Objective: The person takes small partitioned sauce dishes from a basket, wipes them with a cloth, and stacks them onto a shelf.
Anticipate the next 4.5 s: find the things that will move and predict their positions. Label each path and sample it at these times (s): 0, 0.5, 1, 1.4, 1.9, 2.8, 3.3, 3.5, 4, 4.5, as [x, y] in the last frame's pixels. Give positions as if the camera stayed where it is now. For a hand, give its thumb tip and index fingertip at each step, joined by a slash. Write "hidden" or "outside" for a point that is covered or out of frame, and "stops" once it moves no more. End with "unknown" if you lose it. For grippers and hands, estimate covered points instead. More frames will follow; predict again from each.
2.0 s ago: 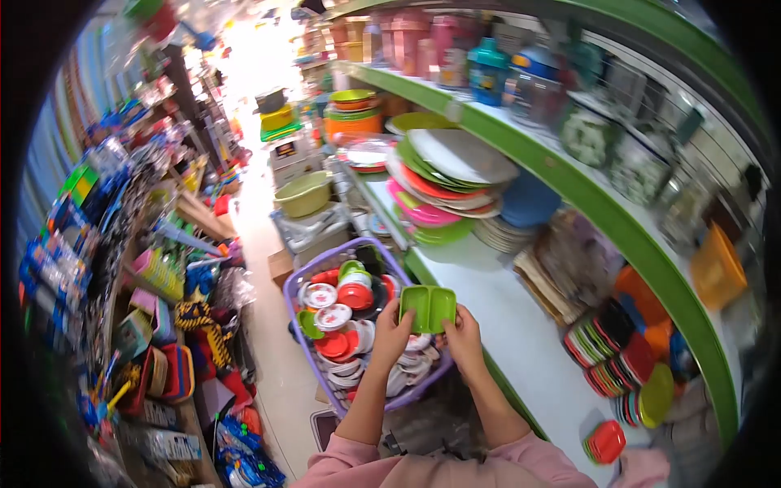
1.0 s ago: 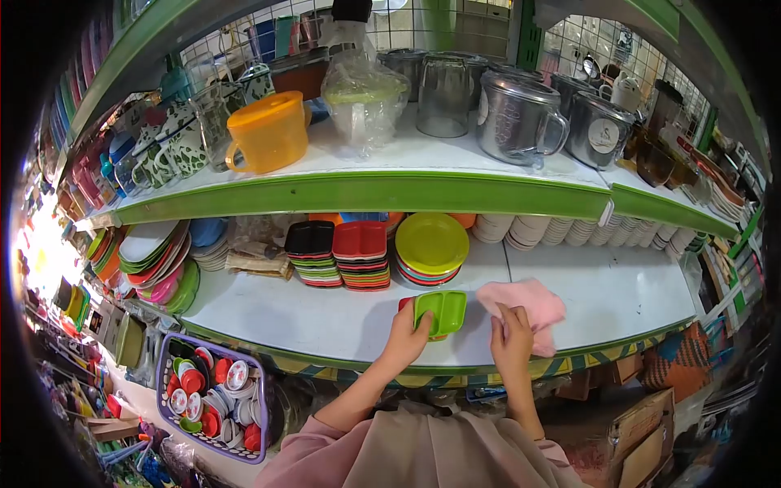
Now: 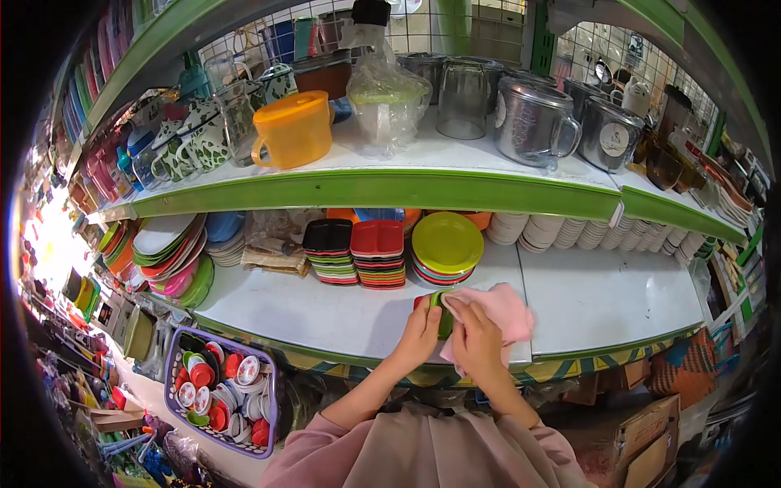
green two-compartment sauce dish: [441, 315] [443, 308] [452, 326] [459, 344] [453, 329] [436, 310] [441, 308] stops
pink cloth: [497, 320] [504, 312] [504, 313] [509, 298] [506, 296] [536, 303] stops
left hand: [438, 305]/[442, 300] [438, 303]/[437, 302] [450, 334]/[456, 342] [460, 346]/[465, 349] [457, 345]/[458, 345] [414, 294]/[413, 296] [420, 293]/[419, 287] [420, 296]/[420, 288] [421, 297]/[421, 290] [292, 316]/[292, 312]
right hand: [459, 321]/[452, 298] [458, 336]/[443, 325] [478, 324]/[463, 311] [475, 324]/[456, 312] [482, 347]/[461, 335] [472, 307]/[472, 286] [461, 302]/[462, 284] [462, 305]/[462, 287] [461, 308]/[465, 292] [320, 304]/[316, 291]

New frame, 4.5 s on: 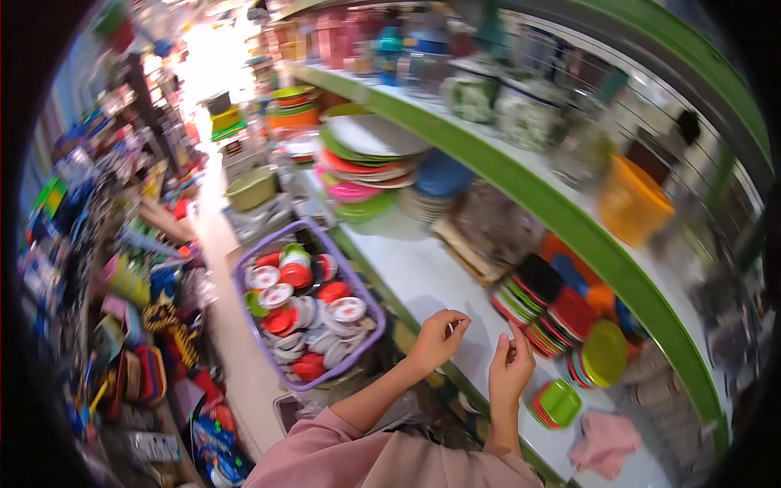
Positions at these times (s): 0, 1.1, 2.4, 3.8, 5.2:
black two-compartment sauce dish: hidden [292, 236] [555, 381] [590, 404] [573, 435]
left hand: [467, 323]/[467, 319] [292, 247]/[289, 246] [545, 365]/[548, 361] [578, 396]/[579, 392] [559, 443]/[562, 446]
right hand: [505, 337]/[510, 323] [304, 231]/[304, 227] [599, 417]/[610, 407] [567, 426]/[570, 411] [574, 460]/[576, 442]

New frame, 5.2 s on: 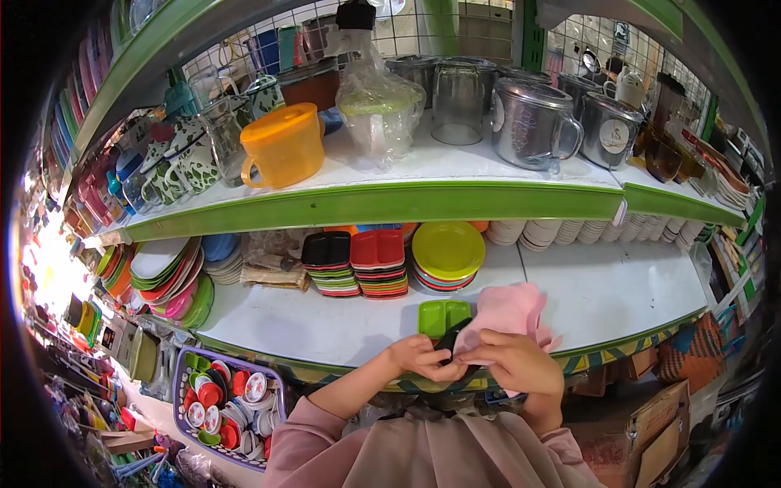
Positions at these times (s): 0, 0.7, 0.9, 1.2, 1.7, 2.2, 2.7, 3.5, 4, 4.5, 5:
black two-compartment sauce dish: [454, 348] [438, 319] [440, 314] [446, 313] [445, 317] [443, 318] [437, 314] stops
green two-compartment sauce dish: hidden hidden hidden hidden hidden hidden hidden [186, 365] [180, 366] [213, 385] [347, 368]
pink cloth: [509, 322] [546, 304] stops
left hand: [462, 358]/[461, 360] [420, 310]/[418, 314] [422, 301]/[419, 301] [426, 301]/[424, 292] [423, 308]/[423, 298] [425, 306]/[422, 294] [279, 346]/[279, 340] [187, 404]/[188, 402] [187, 380]/[184, 382] [207, 391]/[204, 385] [338, 370]/[338, 358]
right hand: [485, 364]/[464, 351] [506, 315]/[500, 303] [481, 306]/[477, 293] [469, 300]/[467, 287] [467, 305]/[465, 292] [467, 302]/[467, 292] [311, 338]/[304, 328] [188, 360]/[184, 354] [181, 354]/[177, 352] [221, 379]/[213, 365] [367, 368]/[355, 338]

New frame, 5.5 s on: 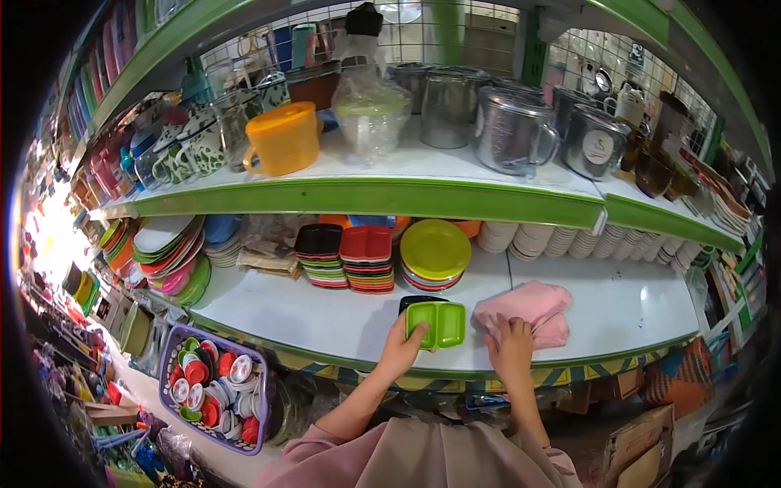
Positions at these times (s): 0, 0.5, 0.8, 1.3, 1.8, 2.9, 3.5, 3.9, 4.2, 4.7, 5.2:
green two-compartment sauce dish: [436, 325] [431, 318] [427, 316] [433, 307] [435, 306] [441, 337] [444, 359] [436, 334] [433, 318] [414, 308] [425, 308]
pink cloth: [527, 314] [493, 314] [493, 314] [485, 324] [488, 317] [504, 320] [487, 318] [487, 323] [499, 312] [532, 313] [532, 313]
left hand: [425, 324]/[428, 313] [424, 317]/[424, 308] [417, 313]/[418, 304] [417, 307]/[424, 302] [424, 310]/[427, 305] [433, 342]/[441, 346] [438, 349]/[447, 357] [431, 337]/[438, 342] [419, 329]/[426, 316] [400, 301]/[400, 294] [405, 304]/[399, 293]
right hand: [492, 335]/[499, 314] [462, 336]/[451, 312] [456, 335]/[444, 313] [434, 347]/[421, 329] [440, 337]/[427, 317] [471, 344]/[452, 331] [458, 359]/[440, 351] [468, 355]/[447, 336] [473, 353]/[450, 336] [481, 311]/[478, 295] [450, 299]/[447, 285]

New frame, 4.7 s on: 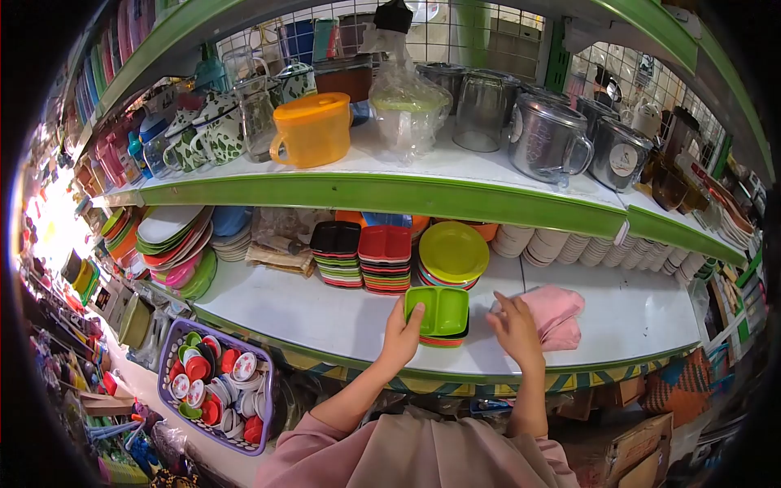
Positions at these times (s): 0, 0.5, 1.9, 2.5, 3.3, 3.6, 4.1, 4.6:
red two-compartment sauce dish: hidden hidden [159, 375] [175, 372] [165, 370] [164, 366] [307, 364] [444, 330]
left hand: [421, 304]/[421, 296] [424, 306]/[418, 295] [162, 394]/[162, 392] [173, 378]/[171, 377] [164, 375]/[165, 377] [167, 378]/[169, 381] [300, 370]/[291, 354] [431, 332]/[427, 313]
right hand: [499, 315]/[497, 299] [469, 303]/[465, 288] [173, 349]/[175, 350] [177, 366]/[175, 362] [166, 366]/[168, 365] [175, 366]/[174, 361] [333, 378]/[328, 373] [508, 334]/[512, 316]

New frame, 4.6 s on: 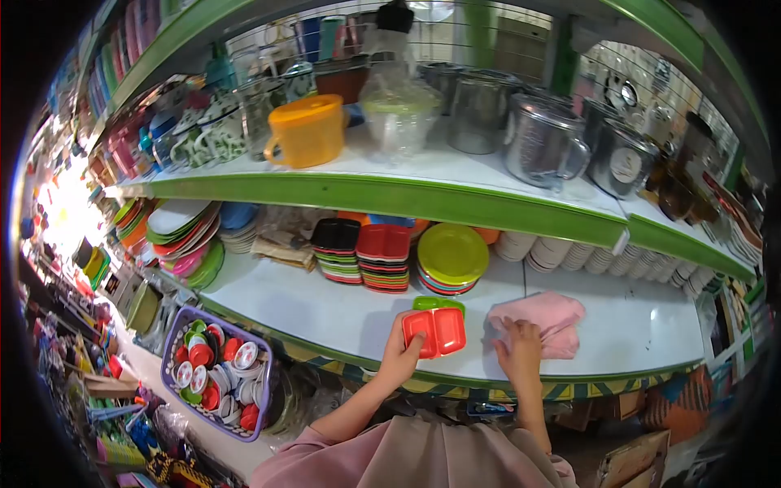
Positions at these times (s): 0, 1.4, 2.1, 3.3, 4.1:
red two-compartment sauce dish: [434, 332] [460, 311] [459, 351] [430, 327] [437, 315]
pink cloth: [541, 323] [519, 326] [511, 346] [544, 328] [537, 333]
left hand: [422, 333]/[419, 314] [448, 312]/[454, 297] [449, 342]/[450, 346] [417, 312]/[413, 315] [418, 303]/[416, 295]
right hand: [502, 340]/[507, 321] [461, 348]/[449, 333] [501, 362]/[480, 347] [502, 336]/[497, 324] [463, 307]/[461, 293]

